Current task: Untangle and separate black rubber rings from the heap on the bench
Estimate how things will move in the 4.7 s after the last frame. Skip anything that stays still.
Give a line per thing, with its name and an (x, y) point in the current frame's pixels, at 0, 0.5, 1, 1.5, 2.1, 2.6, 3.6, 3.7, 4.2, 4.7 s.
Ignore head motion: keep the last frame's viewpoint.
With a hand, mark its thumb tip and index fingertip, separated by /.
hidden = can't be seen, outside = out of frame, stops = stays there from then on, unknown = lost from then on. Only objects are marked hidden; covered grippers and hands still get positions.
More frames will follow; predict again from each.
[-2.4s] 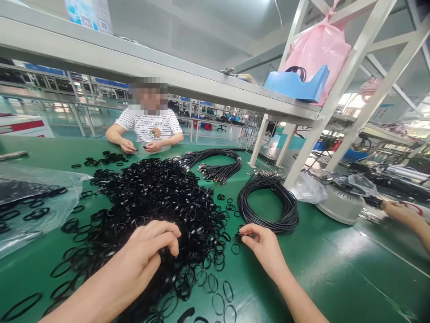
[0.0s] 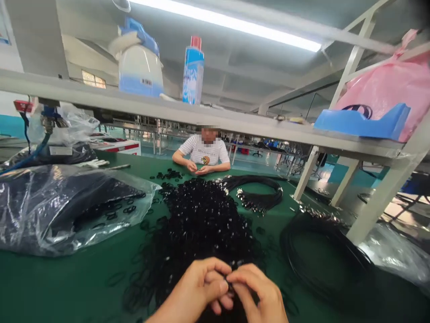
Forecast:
black rubber ring: hidden hidden hidden hidden (243, 238) (250, 245) (234, 254) (244, 252) (238, 260) (236, 260)
black rubber ring: hidden hidden hidden hidden hidden (220, 246) (217, 246) (214, 241) (222, 260) (226, 262)
left hand: (235, 287)/(234, 281) (234, 285)/(235, 268) (212, 256)/(214, 258) (207, 255)/(209, 241) (213, 246)/(219, 241) (224, 241)/(225, 247) (223, 241)/(228, 245) (218, 236)/(224, 239) (229, 257)/(233, 253) (231, 259)/(235, 251)
right hand: (236, 281)/(227, 288) (237, 286)/(225, 294) (272, 248)/(259, 244) (251, 221)/(252, 220) (241, 232)/(240, 230) (245, 242)/(246, 241) (240, 252)/(237, 251) (245, 249)/(242, 249) (238, 254)/(236, 251) (236, 255)/(235, 249)

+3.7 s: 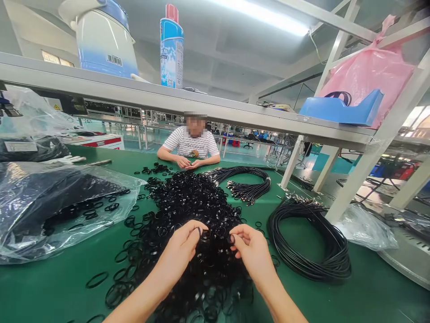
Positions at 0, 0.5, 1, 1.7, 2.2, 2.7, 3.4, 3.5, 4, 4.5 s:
black rubber ring: (231, 240) (224, 248) (222, 248) hidden hidden hidden hidden hidden hidden hidden
black rubber ring: (200, 232) (209, 250) (213, 251) (197, 248) hidden hidden hidden hidden hidden hidden
tangled bunch of black rubber rings: hidden hidden hidden hidden hidden hidden outside outside (219, 259) (208, 248)
left hand: (204, 227)/(211, 230) (215, 246)/(219, 242) (217, 248)/(222, 240) (194, 246)/(215, 232) (187, 250)/(205, 245) (184, 228)/(197, 230) (214, 248)/(230, 253) (214, 252)/(230, 257) (209, 237)/(225, 237) (207, 232)/(215, 231)
right hand: (231, 238)/(229, 237) (224, 243)/(222, 240) (222, 244)/(222, 238) (237, 228)/(231, 228) (200, 199)/(202, 193) (231, 203)/(222, 197) outside outside (226, 263)/(218, 256) (227, 241)/(219, 238)

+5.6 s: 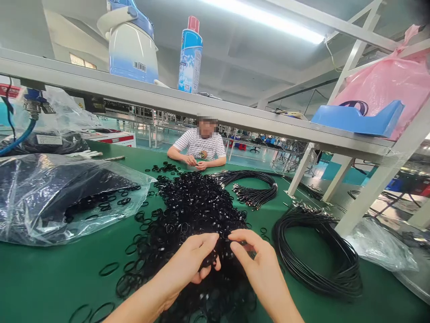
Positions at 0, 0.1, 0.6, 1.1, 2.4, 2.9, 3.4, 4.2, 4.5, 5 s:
tangled bunch of black rubber rings: (213, 254) (213, 258) (221, 253) (215, 254) (214, 257) (212, 251) (212, 254) (211, 253) (210, 255) (203, 247)
left hand: (223, 234)/(226, 250) (224, 235)/(229, 253) (228, 244)/(227, 253) (225, 246)/(221, 259) (225, 238)/(226, 249) (229, 248)/(223, 259) (228, 245)/(221, 259) (221, 251)/(224, 260) (220, 251)/(227, 258) (218, 247)/(218, 242)
right hand: (235, 244)/(227, 238) (222, 254)/(217, 247) (234, 248)/(233, 242) (233, 248)/(227, 252) (229, 245)/(228, 243) (230, 251)/(228, 249) (229, 248)/(223, 251) (230, 255)/(225, 260) (229, 255)/(224, 259) (242, 249)/(244, 261)

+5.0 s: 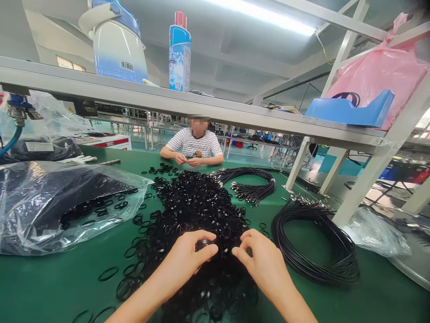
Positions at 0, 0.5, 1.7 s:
tangled bunch of black rubber rings: (202, 246) (206, 252) (212, 257)
left hand: (217, 245)/(217, 240) (224, 255)/(224, 242) (222, 233)/(228, 253)
right hand: (241, 246)/(244, 257) (232, 239)/(229, 241) (230, 245)/(224, 247)

